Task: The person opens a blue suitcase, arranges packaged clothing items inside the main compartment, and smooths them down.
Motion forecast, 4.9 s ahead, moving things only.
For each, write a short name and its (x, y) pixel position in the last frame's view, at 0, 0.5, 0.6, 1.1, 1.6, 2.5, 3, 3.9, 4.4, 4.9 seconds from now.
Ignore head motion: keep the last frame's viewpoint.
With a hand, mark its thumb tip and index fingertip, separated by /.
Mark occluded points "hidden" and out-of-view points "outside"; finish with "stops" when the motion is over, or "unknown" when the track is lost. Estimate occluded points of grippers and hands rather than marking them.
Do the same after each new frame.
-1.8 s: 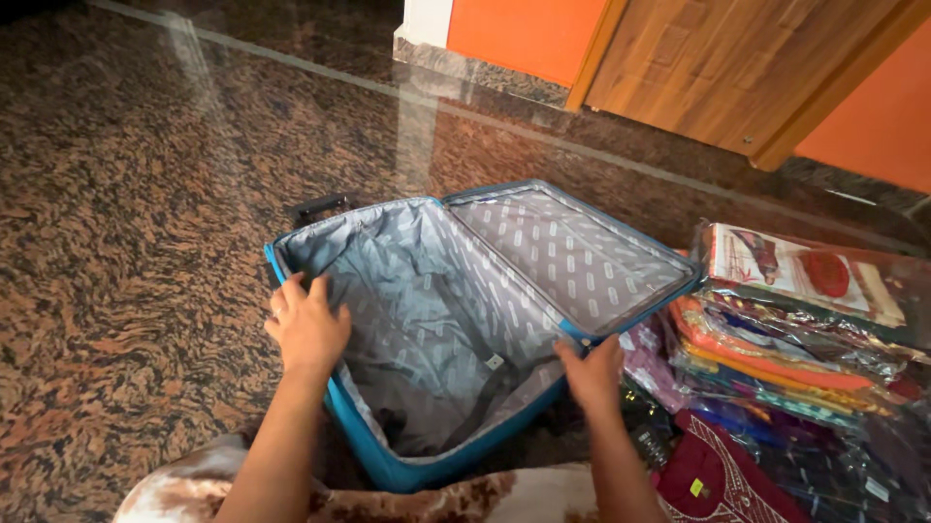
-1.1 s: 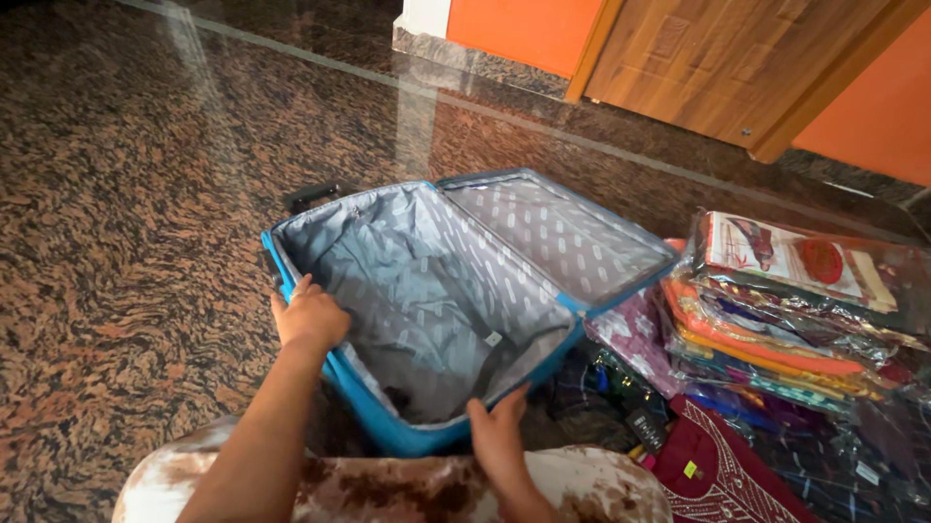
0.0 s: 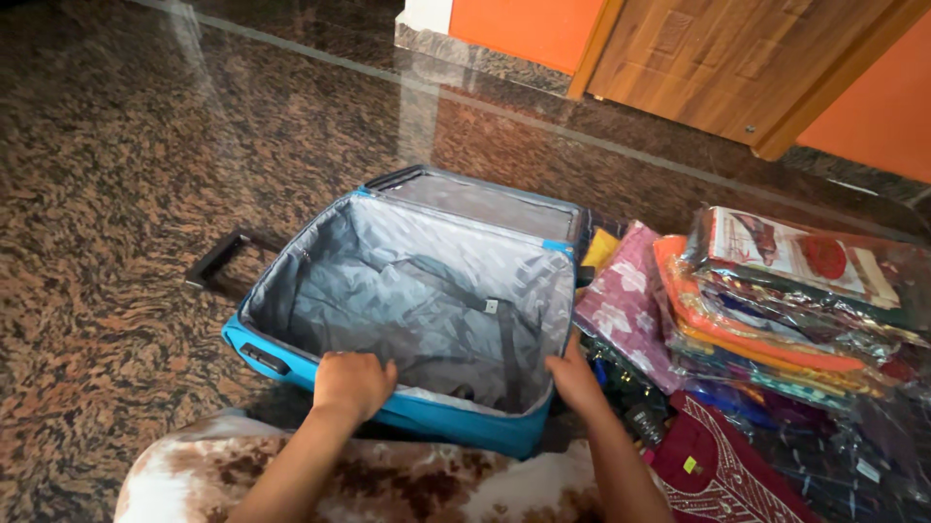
blue suitcase with grey lining: (416, 312) (413, 315) (415, 313) (436, 318) stops
left hand: (394, 365)/(367, 382) (433, 415)/(398, 389) (430, 413)/(396, 392) (466, 426)/(436, 410) (464, 419)/(426, 402) (420, 398)/(403, 392) (415, 403)/(397, 400) (363, 323)/(363, 327) (340, 484)/(374, 423) (398, 429)/(415, 366)
right hand: (549, 360)/(557, 318) (560, 330)/(563, 306) (559, 323)/(568, 287) (498, 372)/(496, 350) (496, 397)/(496, 400) (500, 397)/(497, 396) (517, 406)/(511, 398) (519, 332)/(548, 341) (530, 439)/(541, 419) (517, 363)/(524, 348)

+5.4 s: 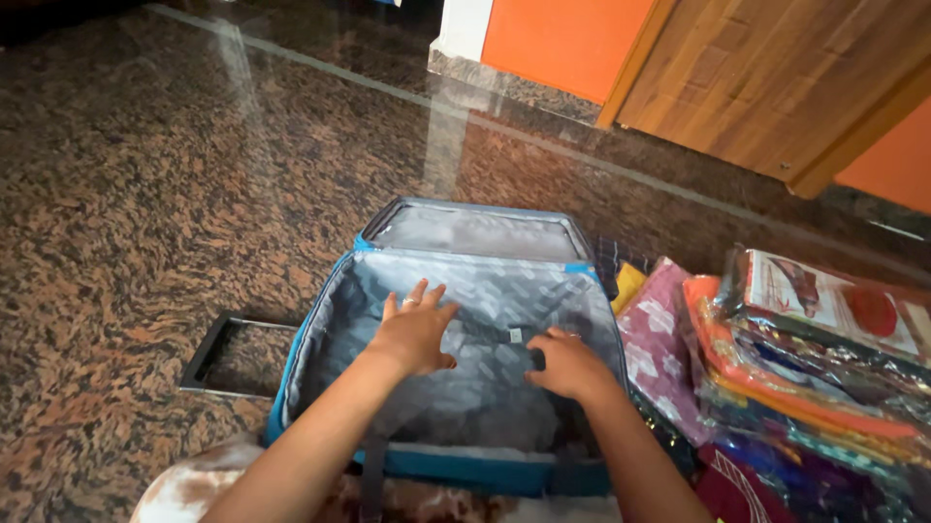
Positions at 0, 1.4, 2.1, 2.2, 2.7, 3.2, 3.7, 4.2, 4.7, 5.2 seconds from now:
left hand: (451, 370)/(454, 305) (459, 360)/(463, 353) (423, 304)/(452, 293) (436, 244)/(445, 203) (424, 246)/(422, 190) (465, 313)/(458, 244) (525, 342)/(523, 266) (631, 383)/(639, 304) (706, 432)/(722, 351) (728, 409)/(747, 331)
right hand: (528, 379)/(531, 349) (526, 375)/(528, 370) (531, 337)/(513, 345) (543, 278)/(518, 274) (573, 243)/(544, 234) (515, 310)/(536, 266) (565, 335)/(592, 291) (676, 380)/(711, 339) (757, 430)/(802, 396) (791, 394)/(833, 363)

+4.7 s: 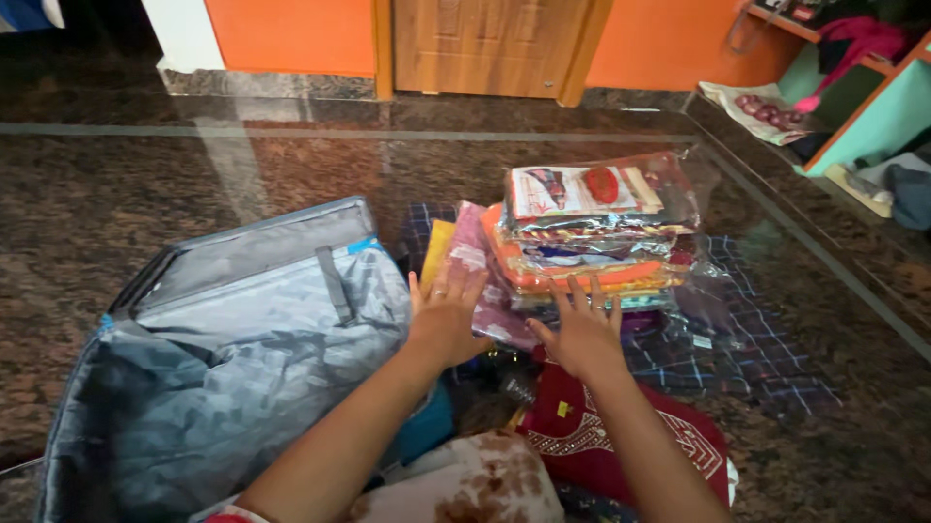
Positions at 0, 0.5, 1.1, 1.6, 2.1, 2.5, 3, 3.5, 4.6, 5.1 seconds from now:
dark clothing packet with red and white label: (594, 193) (594, 193) (594, 193) (594, 193) (594, 193) (594, 193) (582, 211) (583, 218) (568, 247) (541, 236)
left hand: (492, 346)/(481, 270) (501, 318)/(493, 245) (477, 322)/(469, 254) (475, 329)/(466, 261) (472, 332)/(462, 267) (470, 332)/(464, 265) (482, 329)/(473, 263) (478, 335)/(469, 268) (464, 349)/(452, 282) (470, 317)/(438, 275)
right hand: (530, 324)/(555, 280) (547, 282)/(570, 243) (535, 265)/(549, 238) (528, 261)/(541, 236) (535, 261)/(542, 240) (530, 267)/(545, 237) (523, 287)/(548, 242) (556, 245)/(554, 251) (559, 257)/(558, 261) (535, 235)/(540, 224)

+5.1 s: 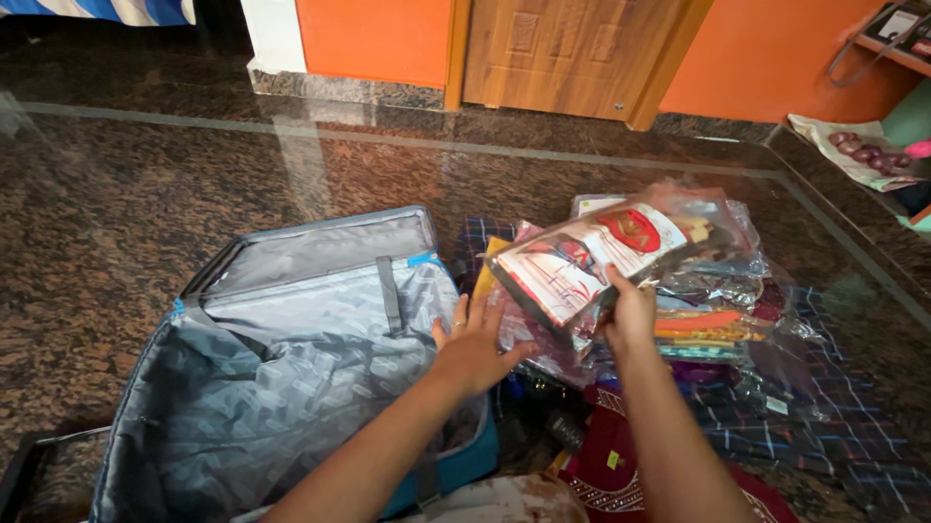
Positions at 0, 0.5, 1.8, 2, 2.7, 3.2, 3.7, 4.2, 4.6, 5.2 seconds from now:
dark clothing packet with red and white label: (604, 261) (506, 281) (368, 482) (355, 494) (338, 522) outside outside (322, 508) (314, 347) (323, 398)
left hand: (530, 348)/(498, 298) (375, 266)/(441, 273) (317, 347)/(315, 334) (299, 352)/(299, 321) (260, 371)/(259, 374) (276, 395)/(287, 349) (288, 416)/(308, 396) (222, 391)/(236, 362) (198, 280)/(203, 251) (255, 363)/(266, 341)
right hand: (608, 266)/(613, 254) (547, 314)/(545, 286) (476, 320)/(475, 305) (489, 337)/(477, 313) (522, 347)/(486, 353) (472, 376)/(460, 347) (463, 413)/(452, 378) (455, 366)/(440, 336) (450, 252)/(446, 222) (403, 331)/(402, 312)

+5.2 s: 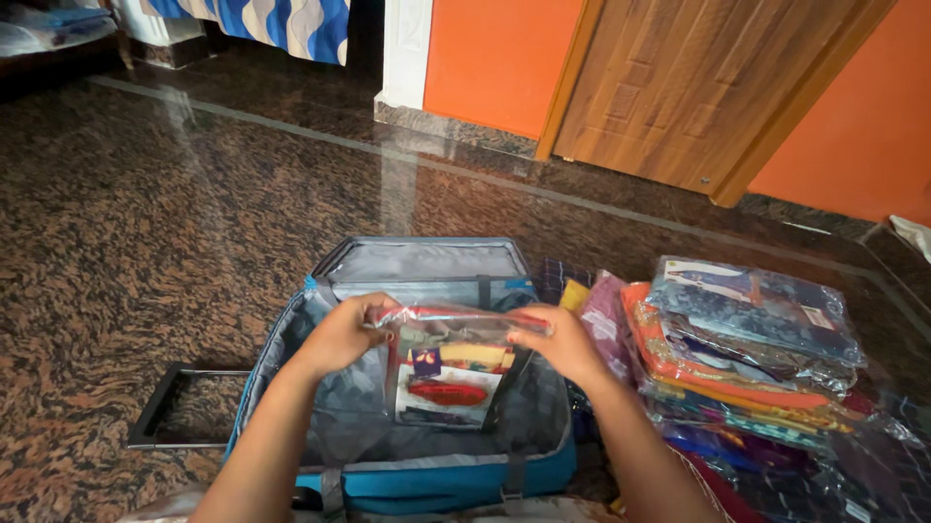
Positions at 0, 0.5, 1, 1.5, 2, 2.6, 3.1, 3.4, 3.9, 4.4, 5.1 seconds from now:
dark clothing packet with red and white label: (449, 375) (452, 434) (453, 450) (422, 399) (361, 384) (363, 385) (360, 382) (361, 390) (358, 392) (367, 390) (348, 394)
left hand: (389, 339)/(402, 322) (354, 441)/(375, 420) (408, 407)/(416, 426) (393, 365)/(391, 356) (336, 360)/(323, 343) (357, 395)/(340, 351) (321, 450)/(332, 444) (329, 455)/(330, 465) (308, 458)/(306, 451) (311, 402)/(282, 373) (306, 394)/(295, 377)
right hand: (512, 338)/(511, 322) (522, 444)/(515, 422) (531, 486)/(524, 468) (497, 433)/(494, 419) (426, 411)/(417, 401) (418, 463)/(401, 435) (396, 426)/(389, 424) (411, 458)/(403, 456) (414, 436)/(414, 429) (412, 420)/(418, 415) (398, 434)/(404, 389)

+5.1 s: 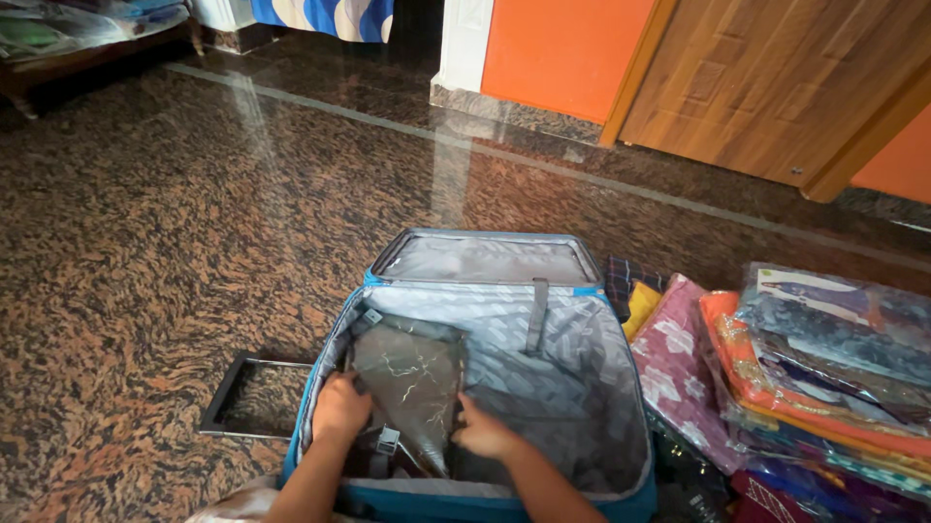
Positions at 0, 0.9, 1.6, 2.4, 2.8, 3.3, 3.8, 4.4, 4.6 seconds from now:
blue patterned clothing packet: (841, 323) (841, 323) (841, 323) (841, 323) (841, 323) (841, 323) (841, 323) (864, 326) (866, 326)
left hand: (365, 394)/(355, 375) (399, 458)/(400, 383) (411, 482)/(400, 390) (541, 369)/(530, 304) (644, 358)/(639, 292) (710, 388)/(710, 323) (701, 397)/(698, 334) stops
right hand: (455, 439)/(461, 392) (451, 489)/(435, 483) (453, 421)/(445, 417) (592, 354)/(614, 307) (708, 336)/(743, 295) (775, 345)/(811, 317) (755, 331)/(780, 312) (727, 331)/(752, 315) (731, 338)/(759, 325)

